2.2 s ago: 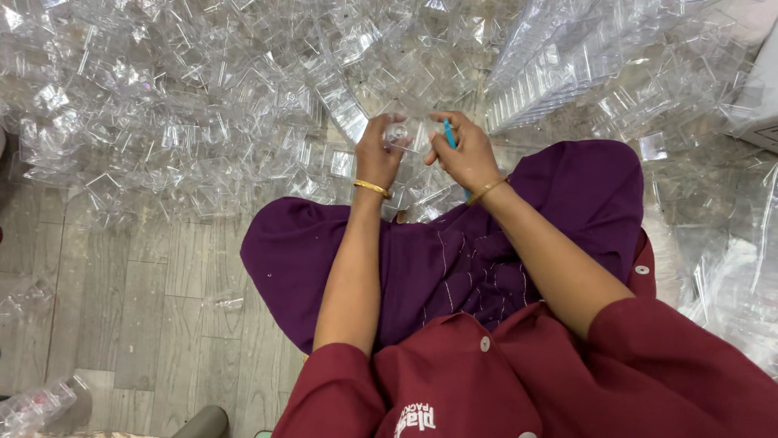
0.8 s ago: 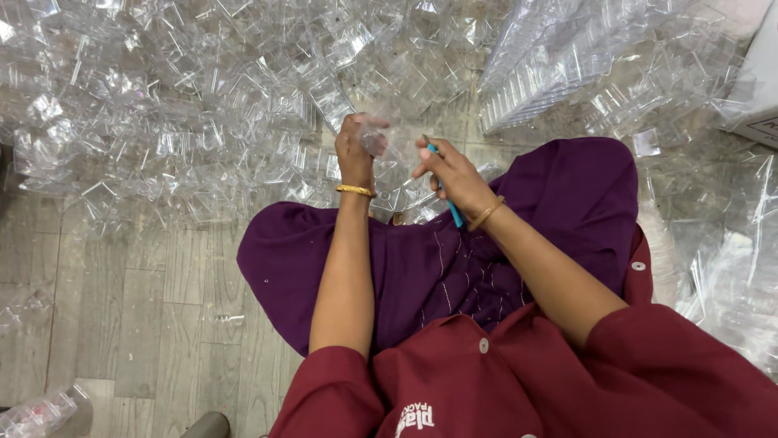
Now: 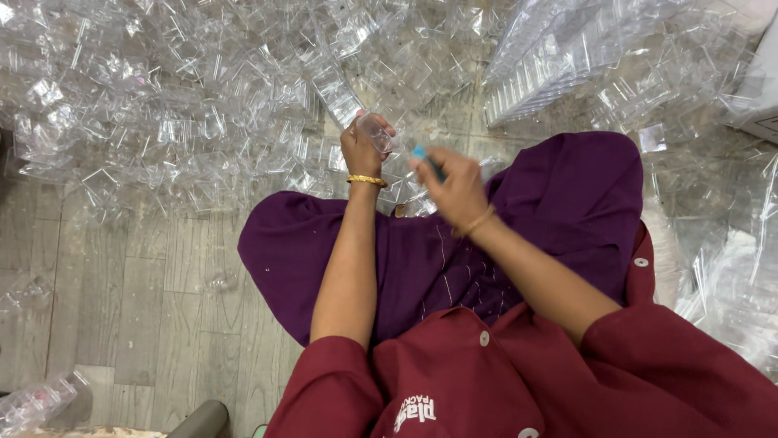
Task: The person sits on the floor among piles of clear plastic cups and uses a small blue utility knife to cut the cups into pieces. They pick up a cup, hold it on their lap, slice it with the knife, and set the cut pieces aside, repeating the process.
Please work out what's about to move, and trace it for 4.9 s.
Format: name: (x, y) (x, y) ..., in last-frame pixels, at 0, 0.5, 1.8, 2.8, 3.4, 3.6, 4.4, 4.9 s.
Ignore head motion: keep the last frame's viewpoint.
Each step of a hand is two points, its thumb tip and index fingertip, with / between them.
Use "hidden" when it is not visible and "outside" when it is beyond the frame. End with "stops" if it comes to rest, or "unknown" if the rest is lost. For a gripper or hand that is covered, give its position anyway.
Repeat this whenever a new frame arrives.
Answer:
blue utility knife: (435, 170) (443, 166) (623, 73) (568, 179) (562, 206) (508, 188) (458, 158) (458, 158)
clear plastic bag: hidden hidden (447, 185) (447, 185) (447, 185) (476, 173) (377, 119) (402, 115)
stack of clear plastic cups: (559, 73) (559, 73) (559, 73) (563, 63) (608, 94) (594, 91) stops
small clear plastic cup: (383, 134) (372, 119) hidden hidden hidden hidden hidden hidden
left hand: (358, 104)/(383, 117) (348, 105)/(356, 102) (379, 107)/(351, 76) (506, 142)/(478, 80) (539, 145)/(528, 91) (474, 169)/(470, 145) (359, 90)/(368, 92) (387, 114)/(387, 121)
right hand: (412, 165)/(418, 163) (425, 150)/(421, 160) (629, 66)/(611, 52) (571, 148)/(576, 127) (575, 182)/(561, 173) (500, 172)/(490, 155) (412, 113)/(407, 121) (424, 113)/(421, 119)

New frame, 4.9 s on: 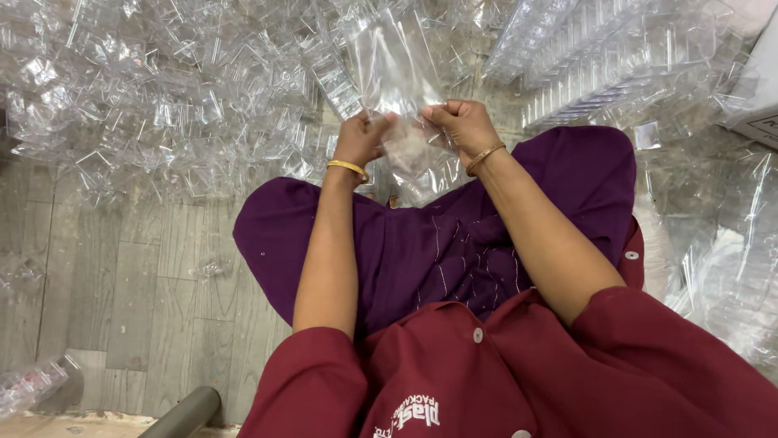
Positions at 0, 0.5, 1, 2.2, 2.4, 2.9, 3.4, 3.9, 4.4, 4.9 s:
blue utility knife: (456, 151) (456, 151) (456, 151) (456, 151) (456, 151) hidden hidden hidden (451, 146) (503, 111)
clear plastic bag: (401, 103) (394, 97) (401, 112) (389, 82) (387, 86) (369, 73) (374, 84) (410, 78) (386, 88) (382, 74)
left hand: (386, 106)/(386, 112) (359, 97)/(371, 90) (376, 101)/(384, 97) (326, 94)/(331, 85) (337, 94)/(341, 84) (410, 113)/(394, 82) (383, 118)/(395, 102) (372, 125)/(374, 65) (353, 123)/(336, 59) (355, 116)/(339, 60)
right hand: (423, 105)/(419, 110) (453, 102)/(452, 91) (426, 104)/(426, 110) (462, 87)/(455, 86) (460, 87)/(470, 99) (411, 102)/(421, 111) (404, 115)/(425, 99) (406, 120)/(401, 105) (451, 131)/(447, 134) (407, 156)/(419, 143)

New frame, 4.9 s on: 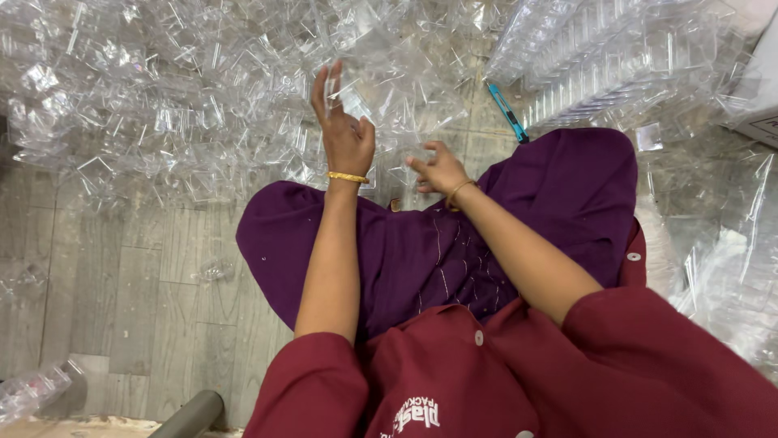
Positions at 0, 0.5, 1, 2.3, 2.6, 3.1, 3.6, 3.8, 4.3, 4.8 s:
clear plastic bag: (383, 79) (269, 58) (321, 50) (367, 74) (416, 87) (533, 162) (524, 162) (527, 166) (527, 195) (539, 189)
stack of clear plastic cups: (590, 90) (590, 90) (597, 87) (479, 110) (500, 136) (528, 180) (498, 181) (512, 178) (554, 181) (544, 179)
stack of clear plastic cups: (574, 43) (574, 43) (574, 43) (574, 43) (574, 43) (574, 43) (574, 43) (574, 43) (581, 36) (635, 61)
left hand: (355, 119)/(339, 64) (290, 130)/(253, 95) (375, 119)/(373, 74) (450, 121)/(483, 58) (524, 139)/(580, 92) (580, 197)/(643, 146) (636, 211)/(690, 141) (591, 205)/(651, 134) (583, 279)/(661, 227) (584, 225)/(652, 192)
right hand: (408, 158)/(419, 145) (490, 110)/(511, 88) (522, 98)/(594, 103) (471, 133)/(492, 81) (547, 138)/(552, 135) (576, 214)/(594, 189) (546, 274)/(545, 213) (633, 271)/(604, 231) (508, 79)/(572, 61) (571, 92)/(622, 64)

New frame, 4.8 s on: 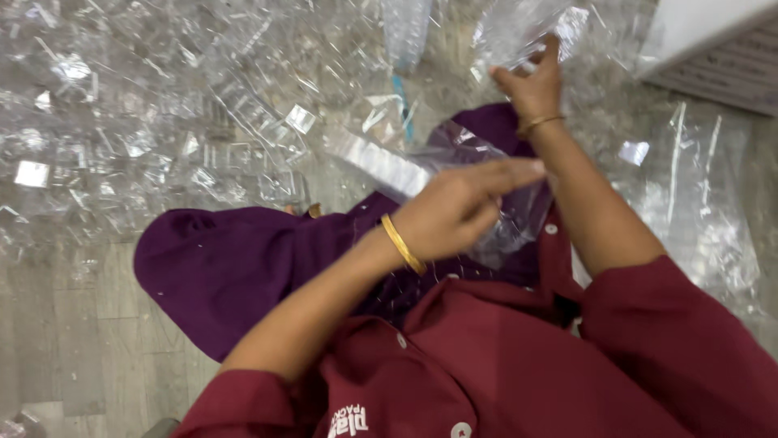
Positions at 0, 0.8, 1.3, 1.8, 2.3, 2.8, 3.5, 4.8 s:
clear plastic bag: (438, 176) (440, 192) (443, 180) (410, 197) (407, 192) (402, 186) (431, 177) (422, 169)
stack of clear plastic cups: (401, 174) (417, 186) (402, 193) (380, 218) (372, 204) (379, 204) (405, 211) (386, 192)
stack of clear plastic cups: (520, 30) (584, 222) (430, 178) (386, 186) (376, 166) (380, 163) (424, 172) (405, 162)
stack of clear plastic cups: (407, 33) (407, 33) (407, 33) (407, 33) (419, 7) (417, 3) (578, 167) (430, 133)
left hand: (489, 206)/(538, 165) (537, 156)/(580, 117) (590, 216)/(627, 162) (518, 218)/(543, 168) (504, 201)/(517, 169) (500, 193)/(510, 177) (484, 87)/(505, 83) (562, 121)/(558, 118)
right hand: (489, 66)/(535, 30) (597, 280)/(631, 234) (513, 230)/(503, 177) (638, 170)/(609, 174) (417, 77)/(443, 10) (410, 65)/(426, 9) (603, 230)/(641, 184) (510, 211)/(542, 189)

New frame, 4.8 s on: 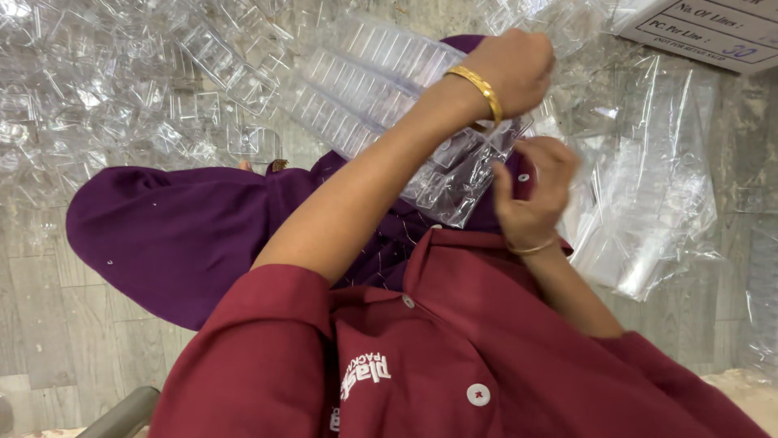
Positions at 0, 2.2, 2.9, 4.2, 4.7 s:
blue utility knife: hidden hidden hidden (346, 36) (630, 6)
clear plastic bag: (401, 116) outside outside hidden hidden
left hand: (540, 72)/(537, 70) (405, 42)/(396, 31) (426, 53)/(420, 15) (273, 85)/(242, 50) (284, 79)/(256, 43)
right hand: (489, 163)/(521, 139) outside (514, 135)/(515, 120) (376, 66)/(385, 48) (624, 13)/(626, 13)

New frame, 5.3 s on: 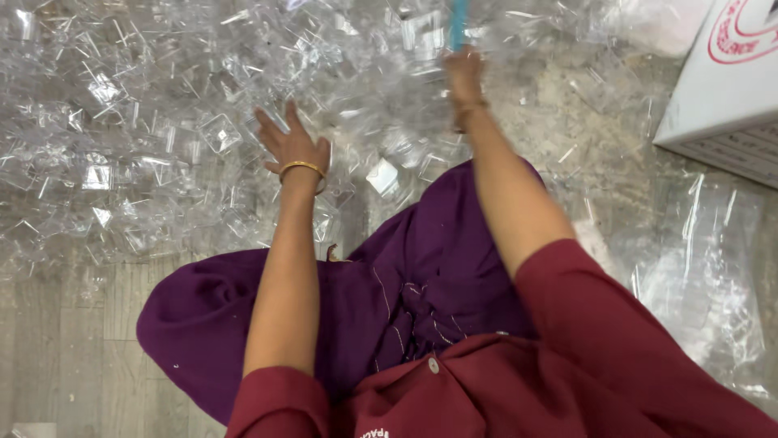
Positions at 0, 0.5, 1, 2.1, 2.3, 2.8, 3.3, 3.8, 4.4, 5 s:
blue utility knife: (458, 27) (656, 99) (462, 49) (445, 122) (456, 115) (468, 91) (472, 87) (382, 101) (458, 109) (487, 74)
small clear plastic cup: hidden hidden hidden (282, 114) (295, 108) (282, 106) (321, 106) (299, 110) (257, 124) (288, 120)
left hand: (324, 141)/(287, 98) (414, 186)/(445, 150) (372, 146)/(369, 139) (290, 115)/(276, 106) (294, 102)/(294, 96) (264, 106)/(252, 81) (320, 110)/(304, 85) (311, 121)/(271, 92) (225, 126)/(223, 112) (285, 113)/(279, 100)
right hand: (445, 29)/(450, 16) (623, 111)/(631, 96) (456, 59)/(467, 49) (434, 115)/(424, 113) (438, 110)/(431, 108) (436, 113)/(459, 93) (438, 106)/(462, 74) (372, 136)/(382, 77) (452, 133)/(464, 111) (473, 98)/(490, 94)

